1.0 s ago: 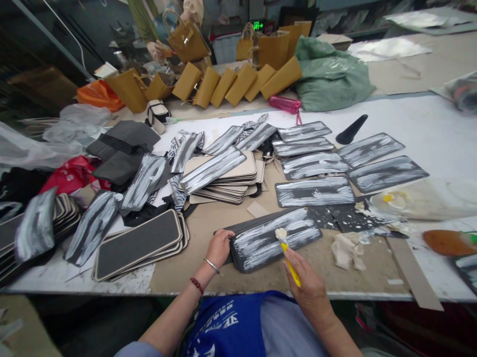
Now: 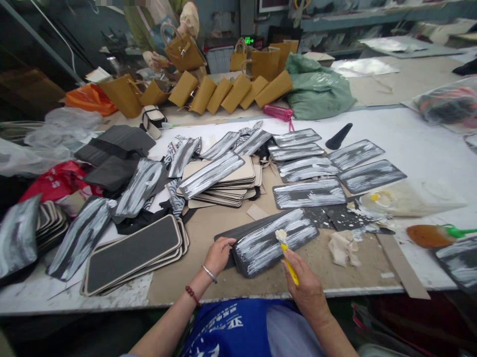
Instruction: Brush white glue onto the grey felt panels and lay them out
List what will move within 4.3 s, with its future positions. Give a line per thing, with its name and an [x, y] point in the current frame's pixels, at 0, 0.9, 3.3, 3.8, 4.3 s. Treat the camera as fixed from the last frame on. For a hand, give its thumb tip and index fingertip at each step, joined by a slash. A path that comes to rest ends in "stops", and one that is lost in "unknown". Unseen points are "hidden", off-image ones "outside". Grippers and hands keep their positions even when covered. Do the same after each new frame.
grey felt panel: [274, 242] [275, 242] [57, 173] [60, 182] [64, 193]
left hand: [227, 248]/[237, 243] [233, 240]/[234, 240] [16, 197]/[28, 197] unknown

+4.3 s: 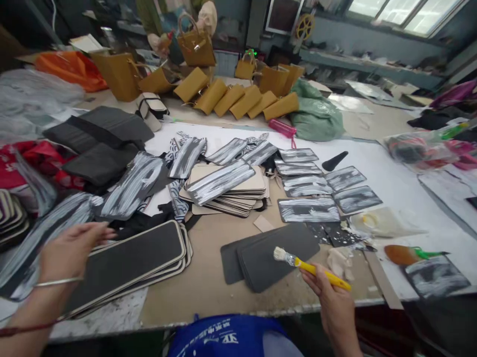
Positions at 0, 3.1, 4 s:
yellow-handled glue brush: [312, 269] [380, 259] [295, 253]
left hand: [131, 225]/[131, 229] [250, 292]/[257, 279] [247, 290]/[254, 280]
right hand: [317, 267]/[312, 266] [387, 258]/[375, 255] [298, 250]/[295, 250]

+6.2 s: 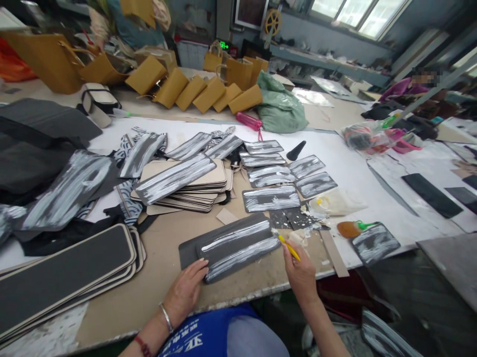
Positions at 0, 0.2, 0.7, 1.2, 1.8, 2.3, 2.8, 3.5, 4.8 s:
yellow-handled glue brush: [288, 246] [268, 250] [245, 259] [234, 251] [227, 265] [259, 253] [272, 232] [293, 263] [271, 255]
left hand: [193, 281]/[209, 271] [192, 282]/[209, 271] [194, 284]/[209, 270] [196, 283]/[206, 271] [201, 281]/[205, 271] [201, 284]/[206, 271] [204, 269]/[202, 251] [207, 272]/[203, 251] [198, 252]/[202, 252]
right hand: [284, 249]/[282, 242] [267, 252]/[264, 243] [244, 259]/[243, 255] [231, 251]/[233, 247] [230, 261]/[230, 259] [255, 259]/[254, 250] [270, 236]/[268, 228] [292, 264]/[290, 260] [273, 257]/[269, 254]

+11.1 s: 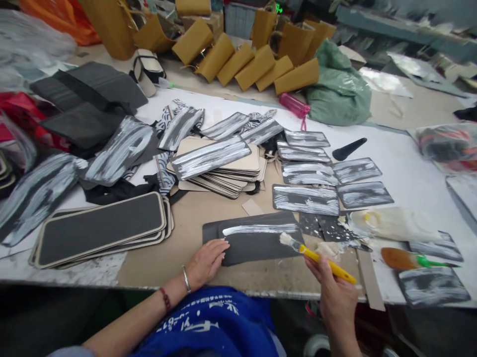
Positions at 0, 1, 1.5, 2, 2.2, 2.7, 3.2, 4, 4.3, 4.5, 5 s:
yellow-handled glue brush: hidden hidden [316, 251] [271, 245] [248, 250] [241, 246] [264, 237] [263, 259] stops
left hand: [222, 256]/[231, 249] [221, 262]/[228, 254] [221, 262]/[228, 254] [221, 262]/[228, 254] [221, 263]/[226, 254] [220, 263]/[222, 256] [220, 262]/[222, 256] [212, 251]/[220, 240] [212, 238]/[221, 224] [211, 237]/[223, 226] [218, 239]/[219, 241]

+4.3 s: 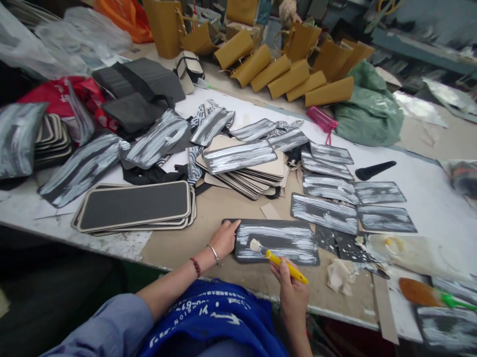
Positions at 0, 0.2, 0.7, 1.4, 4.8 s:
yellow-handled glue brush: [279, 262] [278, 262] [279, 263] [331, 294] outside
left hand: [231, 233]/[240, 222] [230, 232]/[243, 224] [237, 235]/[237, 237] [237, 236]/[239, 237] [271, 262]/[273, 232]
right hand: [283, 262]/[280, 259] [283, 263]/[279, 259] [282, 265]/[279, 260] [338, 296]/[332, 289] outside

